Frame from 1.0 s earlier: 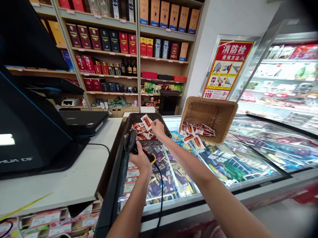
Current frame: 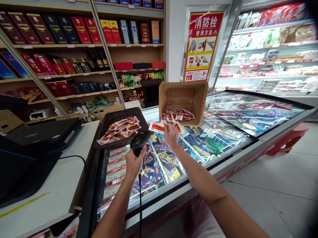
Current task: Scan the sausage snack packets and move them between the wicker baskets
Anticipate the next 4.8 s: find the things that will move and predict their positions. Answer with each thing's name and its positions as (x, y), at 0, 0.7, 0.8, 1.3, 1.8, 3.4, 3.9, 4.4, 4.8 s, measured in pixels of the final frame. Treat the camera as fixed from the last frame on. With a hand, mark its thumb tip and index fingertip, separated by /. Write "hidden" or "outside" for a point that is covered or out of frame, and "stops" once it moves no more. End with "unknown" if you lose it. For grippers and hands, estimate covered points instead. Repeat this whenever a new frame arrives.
black handheld barcode scanner: (139, 142) (128, 143) (119, 143) (106, 152) (111, 149) (134, 141) (116, 144) (115, 145) (123, 142)
sausage snack packet: (158, 128) (161, 113) (162, 110) hidden hidden hidden hidden hidden hidden
sausage snack packet: hidden hidden hidden (117, 129) (127, 121) (174, 123) hidden hidden hidden
sausage snack packet: hidden hidden hidden hidden hidden hidden hidden (128, 127) (150, 127)
left hand: (146, 146)/(143, 154) (134, 142)/(134, 150) (125, 142)/(127, 149) (110, 148)/(116, 154) (116, 145)/(120, 152) (142, 143)/(139, 152) (122, 142)/(123, 149) (121, 144)/(124, 150) (130, 142)/(131, 150)

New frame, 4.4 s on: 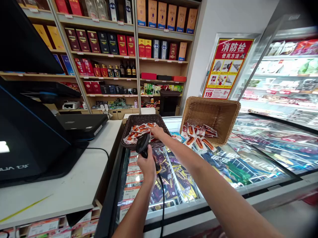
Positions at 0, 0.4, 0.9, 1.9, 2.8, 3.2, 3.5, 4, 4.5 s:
black handheld barcode scanner: (143, 145) (151, 144) (166, 147) (156, 145) (133, 153) (135, 151) (148, 145) (166, 148) (167, 148)
sausage snack packet: (151, 130) (177, 134) (186, 136) (197, 138) hidden hidden hidden hidden hidden
sausage snack packet: hidden hidden hidden hidden hidden (147, 123) (171, 131) (184, 139) (185, 138)
left hand: (150, 145)/(150, 152) (159, 145)/(156, 153) (174, 151)/(168, 157) (163, 146)/(159, 153) (137, 150)/(142, 156) (140, 147)/(144, 154) (156, 145)/(155, 153) (175, 153)/(167, 159) (174, 153)/(168, 161)
right hand: (153, 134)/(150, 132) (178, 129)/(178, 131) (186, 136)/(189, 137) (198, 138)/(203, 137) unknown

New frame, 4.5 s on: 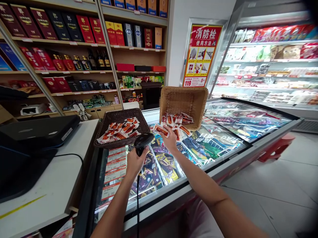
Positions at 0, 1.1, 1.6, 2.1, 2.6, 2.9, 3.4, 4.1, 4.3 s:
black handheld barcode scanner: (142, 143) hidden (106, 151) (142, 143) (148, 144) (149, 145) (142, 145) (101, 158) (103, 161)
sausage snack packet: hidden (117, 128) (114, 124) (138, 128) (163, 132) (163, 132) (173, 129) hidden hidden
sausage snack packet: hidden hidden hidden hidden hidden hidden hidden (125, 132) (131, 130)
right hand: (160, 132)/(162, 127) (116, 124)/(120, 125) (121, 123)/(120, 125) unknown

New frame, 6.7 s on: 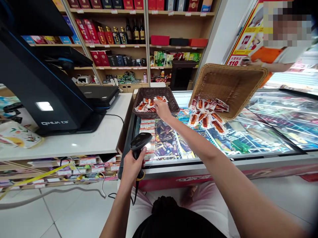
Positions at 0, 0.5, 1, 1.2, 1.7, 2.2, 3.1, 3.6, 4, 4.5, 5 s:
black handheld barcode scanner: (139, 144) (176, 152) (186, 156) (186, 156) (161, 118) (134, 111) (169, 110) (167, 116) (160, 113) (143, 112) (145, 111)
sausage snack packet: (159, 100) (198, 141) (205, 151) (205, 150) (214, 111) hidden hidden hidden hidden hidden hidden
sausage snack packet: hidden hidden hidden hidden hidden (155, 103) (188, 107) (194, 108) (207, 108) hidden hidden
left hand: (146, 147)/(142, 154) (183, 160)/(175, 166) (193, 164)/(185, 171) (194, 164)/(184, 172) (169, 122)/(161, 127) (141, 109)/(141, 114) (174, 114)/(168, 119) (173, 119)/(167, 124) (165, 115)/(161, 121) (148, 112)/(148, 116) (149, 111)/(151, 115)
right hand: (157, 106)/(153, 108) (211, 147)/(208, 151) (219, 157)/(218, 162) (218, 157)/(216, 161) (218, 117)/(214, 114) (155, 104)/(158, 103) (197, 109)/(193, 111) (202, 110)/(199, 112) (205, 112)/(208, 107) (165, 100)/(164, 102) (155, 107)/(158, 103)

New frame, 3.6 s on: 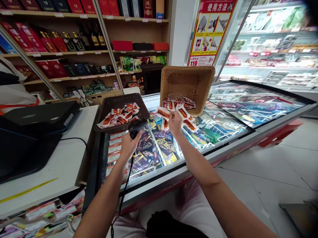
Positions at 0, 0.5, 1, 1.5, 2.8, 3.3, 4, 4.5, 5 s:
black handheld barcode scanner: (136, 128) (127, 128) (109, 130) (110, 128) (141, 130) (142, 130) (141, 130) (90, 129) (98, 128)
sausage snack packet: (163, 113) (176, 111) hidden hidden hidden hidden hidden hidden hidden
sausage snack packet: hidden hidden hidden (126, 112) (160, 117) (159, 116) (169, 115) hidden hidden
left hand: (142, 131)/(138, 137) (132, 128)/(131, 135) (113, 128)/(116, 132) (114, 128)/(119, 130) (146, 135)/(142, 142) (147, 135)/(142, 142) (147, 134)/(141, 141) (99, 126)/(102, 130) unknown
right hand: (171, 114)/(170, 116) (175, 115)/(177, 109) (133, 110)/(133, 112) (126, 119)/(129, 113) (164, 120)/(161, 117) (163, 120)/(160, 118) (171, 118)/(170, 115) (162, 113)/(162, 111) (121, 125)/(123, 120)

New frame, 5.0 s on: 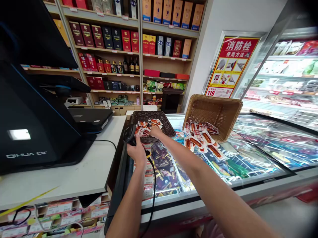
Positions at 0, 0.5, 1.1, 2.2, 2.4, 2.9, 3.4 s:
black handheld barcode scanner: (137, 134) (143, 134) (172, 144) (167, 141) (149, 133) (123, 135) (133, 135)
sausage snack packet: (148, 130) (160, 123) (189, 136) (206, 133) (204, 132) hidden hidden
sausage snack packet: hidden hidden hidden hidden hidden (137, 130) (146, 122)
right hand: (148, 136)/(150, 131) (164, 128)/(163, 121) (194, 141)/(194, 134) (205, 136)/(208, 133) (202, 133)/(205, 129) (134, 129)/(140, 129) (149, 125)/(149, 124)

